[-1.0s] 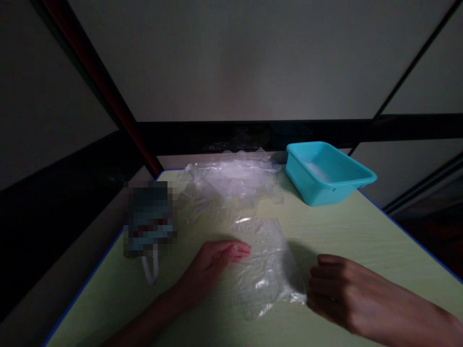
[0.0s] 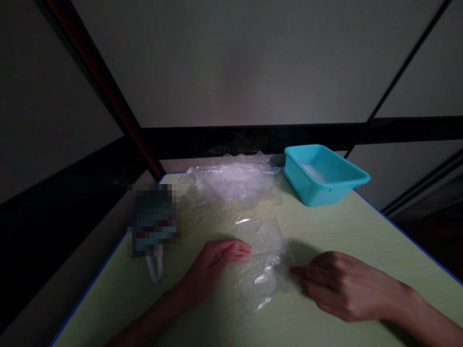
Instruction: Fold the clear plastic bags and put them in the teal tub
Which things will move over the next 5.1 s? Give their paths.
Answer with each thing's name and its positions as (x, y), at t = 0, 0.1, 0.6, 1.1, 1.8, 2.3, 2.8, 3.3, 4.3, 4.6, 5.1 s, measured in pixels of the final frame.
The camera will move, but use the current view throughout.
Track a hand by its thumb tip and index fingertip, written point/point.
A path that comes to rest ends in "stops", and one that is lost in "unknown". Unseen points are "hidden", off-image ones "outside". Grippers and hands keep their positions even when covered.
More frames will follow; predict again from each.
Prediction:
clear plastic bag: (263, 263) (262, 263) (262, 263) (258, 252) (258, 235) (256, 237) (260, 250) (259, 258) (251, 248) stops
left hand: (241, 245)/(251, 253) (241, 246)/(251, 254) (241, 245)/(251, 253) (231, 238)/(237, 247) (227, 235)/(227, 234) (229, 237)/(226, 235) (221, 230)/(219, 229) (247, 277)/(259, 248) unknown
right hand: (305, 289)/(309, 295) (303, 288)/(304, 292) (298, 273)/(287, 269) (298, 259)/(283, 254) (283, 229)/(282, 215) (283, 230)/(274, 213) (282, 238)/(274, 227) (299, 258)/(286, 266) (301, 268)/(289, 275) (300, 267)/(277, 265) (299, 269)/(282, 273)

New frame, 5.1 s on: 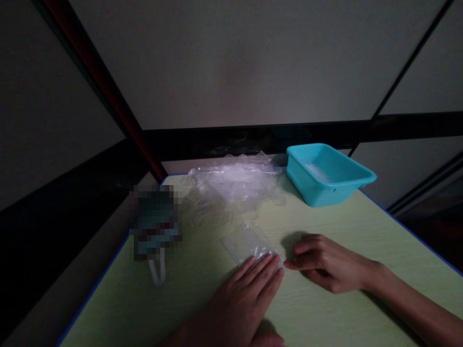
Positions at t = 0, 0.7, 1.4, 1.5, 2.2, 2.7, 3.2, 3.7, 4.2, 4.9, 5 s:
clear plastic bag: (252, 250) (258, 257) (254, 248) (253, 247) (262, 253) (261, 252) (264, 251) (259, 247) (259, 248) (253, 251) (253, 253)
left hand: outside/(288, 277) (243, 252)/(246, 224) (274, 339)/(279, 275) (271, 337)/(279, 274) (258, 313)/(265, 269) (253, 284)/(273, 273) (253, 266)/(257, 284) (247, 257)/(244, 241) (246, 256)/(238, 237) (246, 253)/(239, 237) (242, 250)/(238, 238)
right hand: (304, 270)/(286, 275) (302, 271)/(285, 273) (292, 265)/(297, 273) (292, 266)/(296, 273) (297, 284)/(292, 288) (288, 291)/(281, 280) (280, 260)/(285, 263) (266, 241)/(269, 228) (273, 237)/(270, 229) unknown

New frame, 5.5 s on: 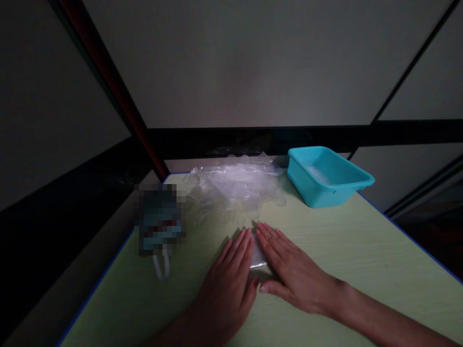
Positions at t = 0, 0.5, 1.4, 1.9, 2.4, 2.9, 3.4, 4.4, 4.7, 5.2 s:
clear plastic bag: (258, 253) (258, 255) (258, 256) (259, 253) (259, 254) (259, 254) (259, 249) (263, 253) (266, 249) (266, 268)
left hand: (250, 278)/(257, 242) (255, 288)/(258, 246) (257, 291)/(259, 247) (256, 286)/(256, 243) (257, 289)/(260, 246) (257, 289)/(260, 247) (250, 276)/(261, 250) (254, 259)/(252, 258) (254, 255)/(255, 255) (252, 242)/(267, 250)
right hand: (258, 294)/(255, 234) (257, 302)/(254, 239) (258, 303)/(253, 241) (264, 292)/(257, 237) (264, 296)/(256, 239) (263, 292)/(254, 238) (275, 261)/(264, 253) (268, 260)/(266, 246) (271, 252)/(271, 249) (285, 275)/(277, 281)

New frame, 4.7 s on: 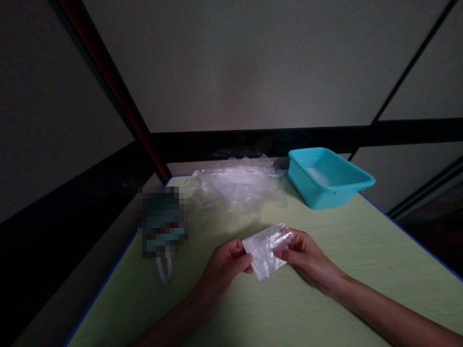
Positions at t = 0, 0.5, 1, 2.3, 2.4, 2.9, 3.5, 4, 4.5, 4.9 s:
clear plastic bag: (268, 251) (268, 270) (264, 267) (353, 200) (360, 196) (305, 218) (306, 227) (296, 225) (293, 225) (315, 178)
teal plastic tub: (328, 178) (328, 178) (328, 178) (329, 177) (329, 177) (323, 217) (315, 230) (309, 230) (307, 231) (310, 192)
left hand: (257, 257)/(257, 257) (254, 243)/(269, 252) (256, 257)/(260, 251) unknown
right hand: (273, 253)/(273, 251) (287, 277)/(279, 282) (280, 239)/(272, 232) (402, 161)/(391, 176) (406, 154)/(397, 170) (316, 197)/(324, 205) (312, 225)/(322, 226) (312, 228)/(301, 226) (308, 224)/(306, 233) (334, 172)/(326, 171)

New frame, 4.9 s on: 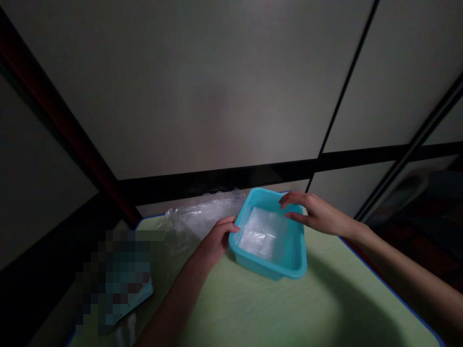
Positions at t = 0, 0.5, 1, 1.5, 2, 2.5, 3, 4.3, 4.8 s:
teal plastic tub: (269, 234) (287, 215) (286, 212) (290, 212) stops
clear plastic bag: hidden hidden hidden hidden (201, 224) (207, 216) (229, 237) (243, 296) (238, 300)
right hand: (286, 214)/(281, 212) (301, 206)/(298, 197) (302, 201)/(300, 195) (241, 218)/(237, 208) (209, 206)/(210, 198) (233, 225)/(229, 228) (247, 262)/(245, 267) (268, 263)/(270, 267) (257, 268)/(254, 272)

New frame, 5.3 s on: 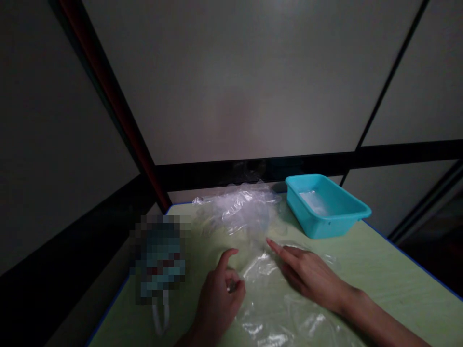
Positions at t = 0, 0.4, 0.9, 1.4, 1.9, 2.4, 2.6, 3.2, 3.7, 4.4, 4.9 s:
clear plastic bag: (286, 304) (297, 302) (301, 316) (303, 323) (308, 318) (310, 323) (310, 325) (300, 318) (294, 315) (297, 320) (302, 321)
left hand: (241, 283)/(240, 254) (244, 294)/(242, 278) (263, 344)/(274, 290) (267, 346)/(275, 291) outside/(273, 279) (306, 287)/(289, 255) (299, 290)/(286, 256) (242, 300)/(242, 263) (235, 299)/(233, 259) (245, 320)/(247, 272) (244, 282)/(247, 256)
right hand: (286, 268)/(267, 242) (277, 316)/(257, 268) (281, 269)/(271, 243) unknown

